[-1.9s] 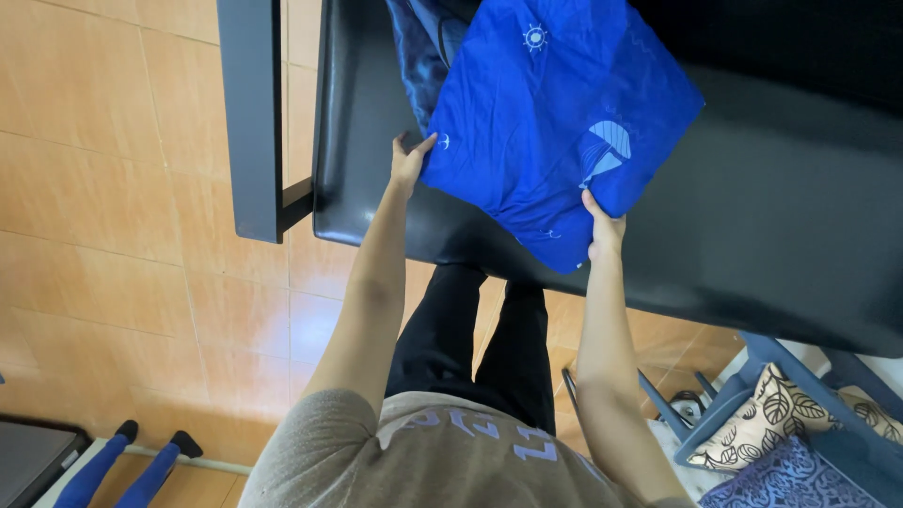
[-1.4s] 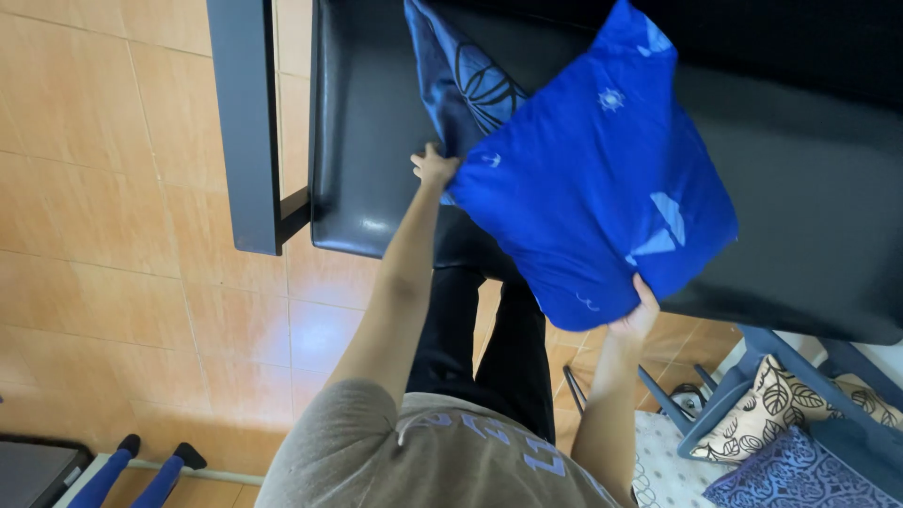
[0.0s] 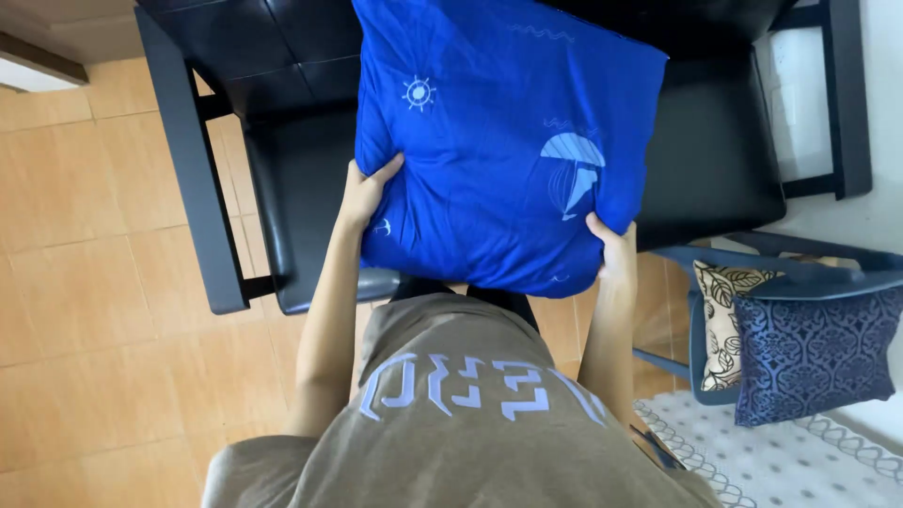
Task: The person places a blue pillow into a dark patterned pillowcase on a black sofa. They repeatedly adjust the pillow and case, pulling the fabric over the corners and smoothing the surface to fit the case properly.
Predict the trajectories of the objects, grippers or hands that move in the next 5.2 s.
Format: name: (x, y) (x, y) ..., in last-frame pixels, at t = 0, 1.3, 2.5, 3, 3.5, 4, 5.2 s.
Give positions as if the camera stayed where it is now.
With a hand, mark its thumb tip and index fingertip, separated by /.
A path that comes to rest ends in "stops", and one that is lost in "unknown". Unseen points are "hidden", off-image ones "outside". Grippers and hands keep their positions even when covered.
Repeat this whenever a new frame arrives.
bright blue nautical-print pillow: (501, 148) (469, 235) (482, 256) (482, 256) (482, 256) (482, 256) (539, 195)
dark blue floral pillowcase: hidden (442, 172) (491, 169) (465, 168) (451, 147) (362, 152) (349, 127)
left hand: (404, 149)/(403, 132) (422, 199)/(436, 172) (438, 218)/(441, 207) (409, 152)/(375, 125) (390, 143)/(393, 91) (326, 189)/(332, 173) (425, 176)/(414, 142)
right hand: (590, 208)/(607, 181) (557, 261)/(548, 244) (526, 174)/(520, 172) (516, 222)/(521, 213) (520, 215)/(517, 212) (564, 315)/(574, 262) (702, 197)/(685, 178)

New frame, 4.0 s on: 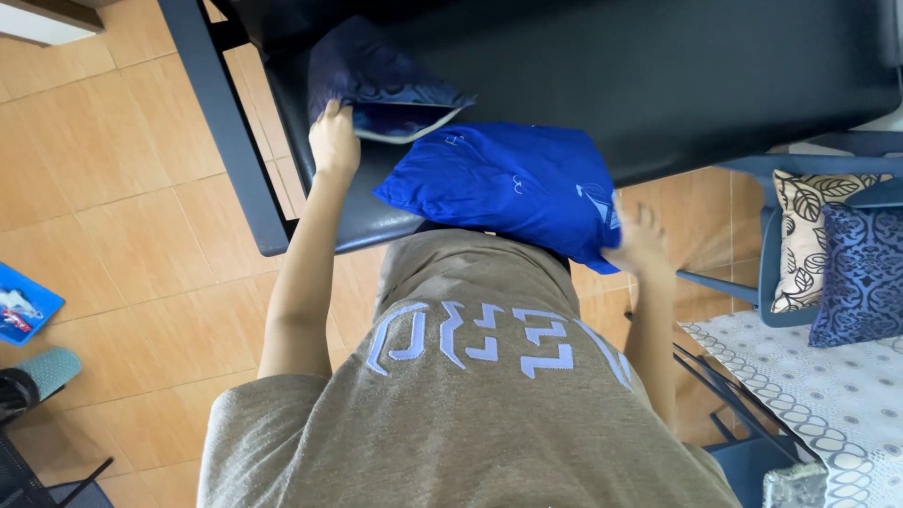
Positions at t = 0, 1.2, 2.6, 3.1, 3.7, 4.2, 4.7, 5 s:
bright blue nautical-print pillow: (511, 183) (575, 116) (586, 107) (542, 88) (502, 118) (532, 149) (549, 175) (542, 170)
dark blue floral pillowcase: (378, 85) (357, 53) (471, 61) (409, 62) outside (582, 8) (593, 32) (561, 25)
left hand: (344, 129)/(348, 111) (444, 102)/(430, 63) (425, 35)/(434, 20) outside outside/(631, 9) (472, 78)/(511, 40) (518, 105)/(542, 76) (530, 95)/(545, 69)
right hand: (605, 252)/(617, 193) (781, 98)/(760, 78) (626, 127)/(673, 75) (613, 94)/(630, 26) (568, 95)/(558, 41) (593, 102)/(604, 52) (618, 71)/(634, 50) (591, 81)/(592, 58)

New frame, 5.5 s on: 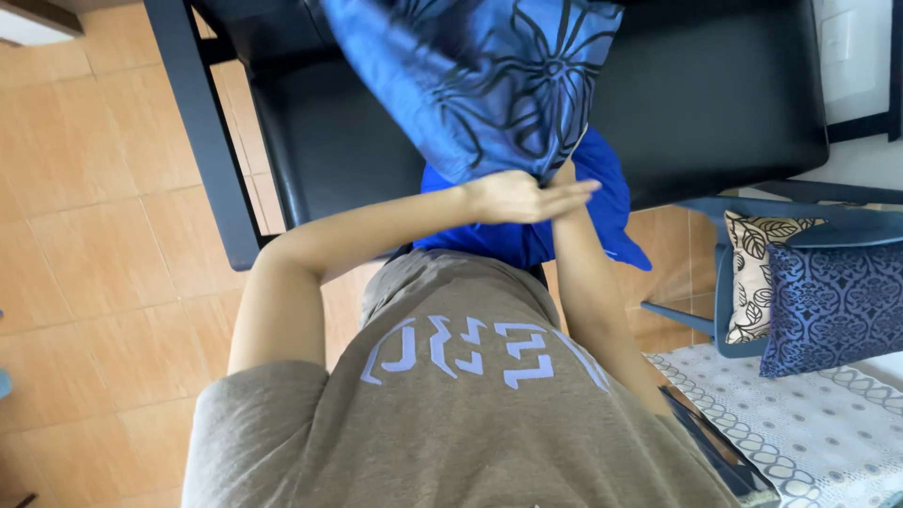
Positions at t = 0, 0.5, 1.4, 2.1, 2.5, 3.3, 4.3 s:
bright blue nautical-print pillow: (522, 233) (517, 214) (523, 220) (500, 190) (489, 200) (487, 208) (491, 211)
dark blue floral pillowcase: (487, 82) (531, 63) (546, 80) (621, 89) (571, 68) (520, 92) (521, 68)
left hand: (539, 197)/(580, 193) (532, 156)/(564, 74) (607, 192)/(606, 191) (460, 100)/(462, 90) (470, 128)/(464, 75) (473, 102)/(441, 64) (526, 107)/(552, 88)
right hand: (537, 113)/(555, 96) (531, 98)/(557, 77) (510, 121)/(523, 106) (617, 127)/(644, 118) (591, 103)/(628, 81) (555, 139)/(566, 131) (527, 207)/(529, 185)

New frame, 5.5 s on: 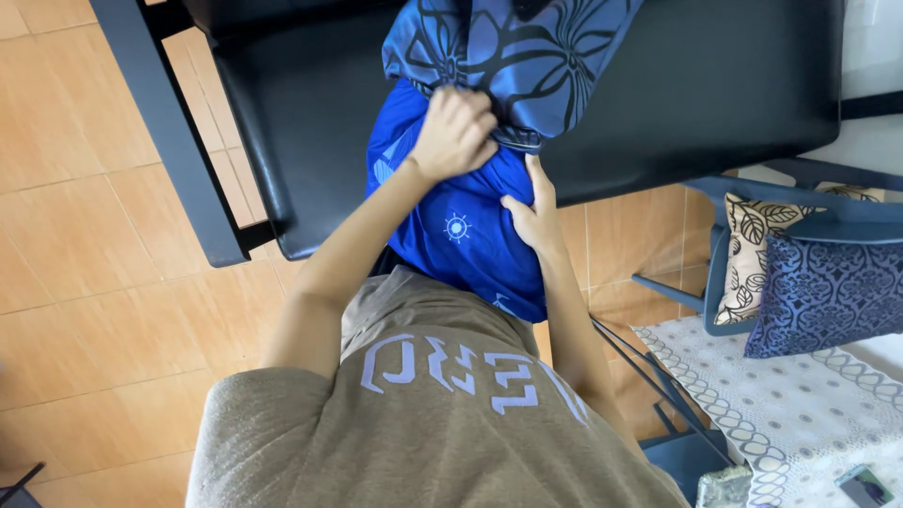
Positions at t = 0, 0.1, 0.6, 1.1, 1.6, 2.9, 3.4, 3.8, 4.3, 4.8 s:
bright blue nautical-print pillow: (463, 209) (470, 216) (500, 201) (487, 253) (498, 265) (516, 259) (513, 242) (503, 242) (497, 234) (485, 227)
dark blue floral pillowcase: (515, 59) (522, 65) (470, 116) (470, 116) (470, 116) (512, 111) (454, 120) (468, 98) (470, 85) (450, 97)
left hand: (496, 143)/(493, 114) (485, 135)/(463, 71) (424, 135)/(423, 160) (438, 198)/(411, 193) (487, 213)/(460, 205) (457, 164)/(456, 160) (448, 197)/(453, 189) (469, 131)/(442, 108) (498, 180)/(479, 179) (457, 163)/(445, 157)
right hand: (507, 200)/(530, 151) (511, 206)/(540, 143) (591, 190)/(585, 174) (559, 210)/(564, 209) (473, 177)/(476, 180) (522, 167)/(526, 155) (510, 146)/(522, 134) (469, 152)/(481, 150) (514, 145)/(508, 138) (543, 168)/(537, 182)

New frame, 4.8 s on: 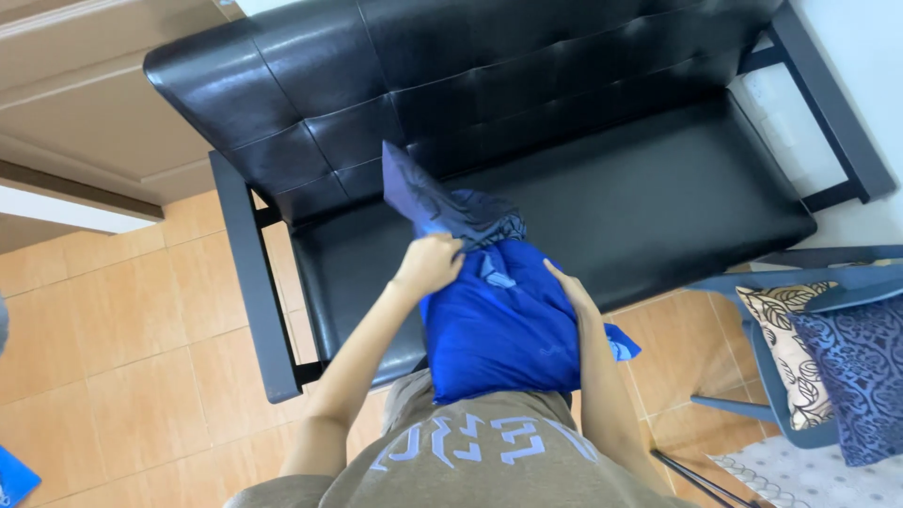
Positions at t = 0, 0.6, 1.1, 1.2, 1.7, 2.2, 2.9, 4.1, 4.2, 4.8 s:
bright blue nautical-print pillow: (505, 322) (519, 297) (483, 307) (463, 302) (505, 308) (502, 301) (524, 292) (506, 283) (506, 282) (503, 301)
dark blue floral pillowcase: (451, 209) (468, 162) (460, 128) (467, 122) (449, 182) (401, 202) (497, 125) (474, 126) (474, 132) (409, 188)
left hand: (464, 257)/(454, 254) (469, 199)/(483, 168) (541, 221)/(551, 211) (525, 227)/(537, 215) (467, 246)/(480, 235) (448, 270)/(456, 242) (502, 212)/(508, 202) (476, 214)/(483, 199) (480, 223)/(484, 209) (439, 254)/(440, 222)
right hand: (547, 261)/(546, 276) (554, 235)/(558, 220) (513, 240)/(515, 227) (508, 255)/(510, 246) (491, 281)/(499, 252) (493, 298)/(492, 256) (525, 282)/(529, 222) (492, 284)/(505, 215) (489, 290)/(503, 225) (495, 223)/(519, 189)

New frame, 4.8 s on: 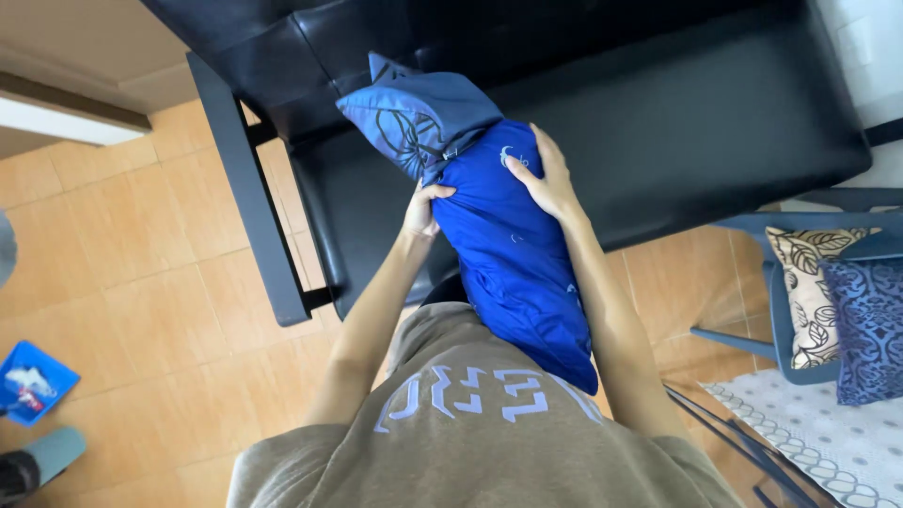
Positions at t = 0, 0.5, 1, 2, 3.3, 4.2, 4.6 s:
bright blue nautical-print pillow: (515, 247) (557, 262) (545, 299) (551, 276) (567, 270) (538, 288) (550, 219)
dark blue floral pillowcase: (419, 116) (489, 127) (453, 210) (465, 171) (471, 181) (427, 222) (450, 151)
left hand: (450, 192)/(452, 156) (479, 221)/(501, 198) (458, 246)/(447, 233) (490, 214)/(496, 201) (514, 259)/(503, 258) (487, 268)/(474, 267) (460, 252)/(448, 253)
right hand: (513, 160)/(543, 122) (572, 149)/(574, 151) (516, 227)/(518, 229) (506, 219)/(502, 204) (543, 204)/(544, 193) (534, 225)/(534, 221) (581, 150)/(579, 153)

